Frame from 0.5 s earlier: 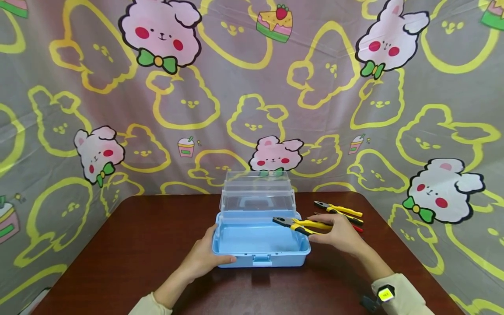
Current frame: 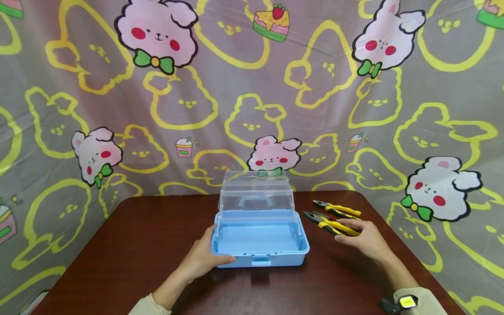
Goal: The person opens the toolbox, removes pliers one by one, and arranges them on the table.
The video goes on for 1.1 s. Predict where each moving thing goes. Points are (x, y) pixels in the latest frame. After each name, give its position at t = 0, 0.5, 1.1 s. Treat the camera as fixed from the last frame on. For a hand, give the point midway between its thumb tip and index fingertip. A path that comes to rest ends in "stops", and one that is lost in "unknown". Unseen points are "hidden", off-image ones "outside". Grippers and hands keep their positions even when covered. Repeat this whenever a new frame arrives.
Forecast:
yellow and black pliers: (331, 225) (337, 232) (336, 236)
right hand: (336, 229) (342, 237) (341, 241)

